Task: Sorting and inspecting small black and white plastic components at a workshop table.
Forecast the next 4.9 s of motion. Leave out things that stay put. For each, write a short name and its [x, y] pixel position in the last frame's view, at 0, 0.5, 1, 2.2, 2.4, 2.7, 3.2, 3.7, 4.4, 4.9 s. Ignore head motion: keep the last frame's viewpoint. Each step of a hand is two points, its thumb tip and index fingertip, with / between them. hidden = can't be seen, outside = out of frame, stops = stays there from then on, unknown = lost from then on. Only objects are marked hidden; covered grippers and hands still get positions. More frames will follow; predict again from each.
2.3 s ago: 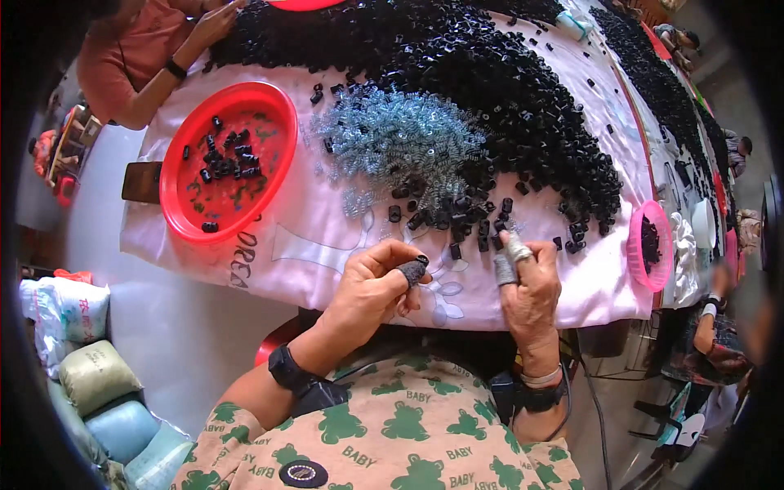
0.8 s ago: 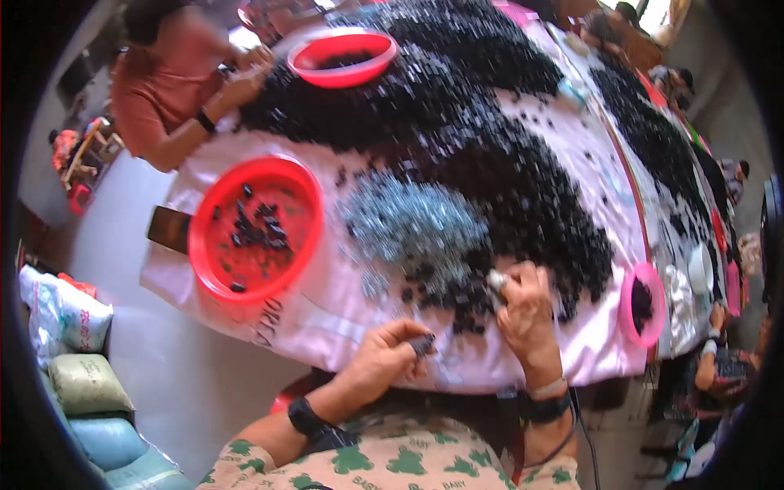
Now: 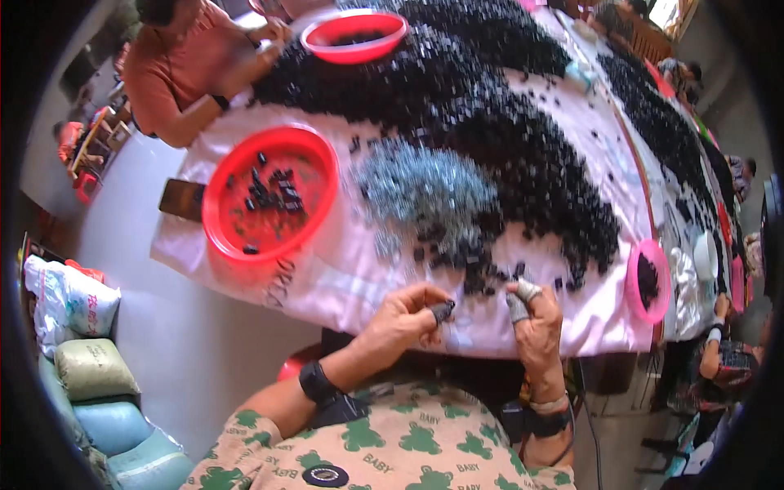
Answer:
small black plastic cap: [450, 305] [462, 322] [463, 319] [464, 321] [462, 325] [463, 323] [464, 321] [465, 323] [467, 330] [468, 333]
left hand: [444, 310]/[450, 305] [453, 326]/[464, 320] [451, 324]/[464, 319] [454, 325]/[461, 321] [457, 325]/[463, 322] [454, 327]/[461, 321] [455, 328]/[465, 319] [459, 331]/[469, 331] [454, 325]/[464, 335] [456, 332]/[458, 333]
right hand: [519, 300]/[515, 287] [486, 322]/[483, 303] [488, 327]/[472, 302] [459, 339]/[465, 298] [460, 336]/[464, 300] [460, 335]/[463, 300] [456, 339]/[468, 301] [461, 338]/[472, 308] [461, 338]/[471, 316] [456, 343]/[468, 319]

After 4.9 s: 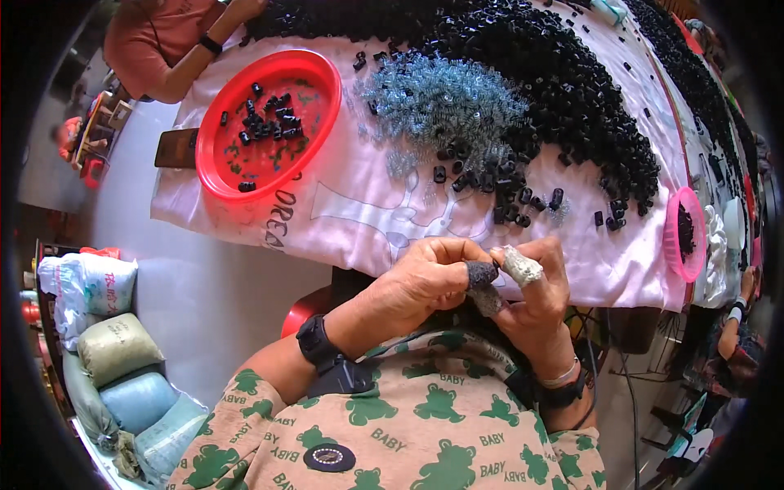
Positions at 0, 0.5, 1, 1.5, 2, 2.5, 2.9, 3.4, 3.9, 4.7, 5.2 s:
small black plastic cap: [556, 198] [556, 198] [556, 198] [556, 198] [556, 198] [560, 196] [570, 202] [576, 196] [581, 206] [589, 221] [518, 242]
left hand: [484, 269]/[486, 271] [470, 242]/[485, 264] [478, 270]/[494, 272] [267, 129]/[289, 124] [470, 224]/[482, 226] [462, 232]/[476, 234] [464, 234]/[476, 235] [465, 237]/[480, 236] [474, 244]/[489, 240] [471, 252]/[489, 242] [473, 238]/[485, 235]
right hand: [483, 282]/[498, 253] [481, 278]/[506, 258] [486, 280]/[497, 251] [491, 260]/[496, 238] [507, 270]/[503, 243] [568, 244]/[561, 202] [584, 241]/[578, 202] [565, 227]/[559, 197] [579, 222]/[584, 201] [577, 223]/[585, 215] [515, 260]/[530, 239]

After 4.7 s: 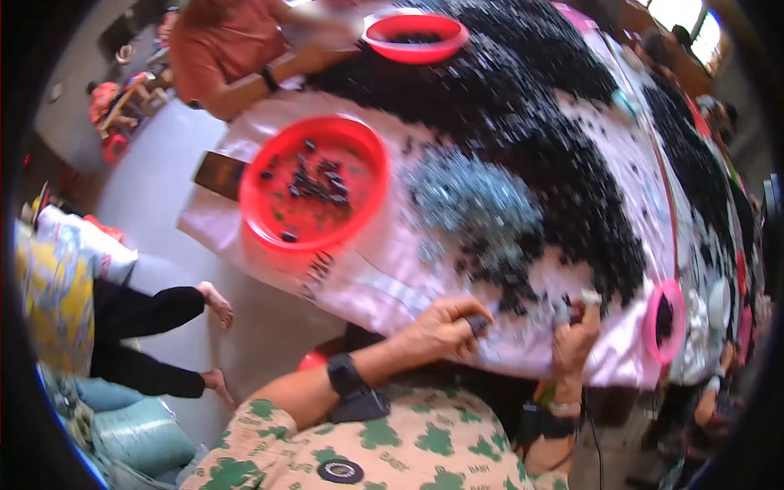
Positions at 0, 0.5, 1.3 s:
small black plastic cap: [576, 311] [516, 327] [519, 337]
right hand: [565, 312]/[573, 305] [510, 340]/[525, 325] [524, 324]/[527, 314]

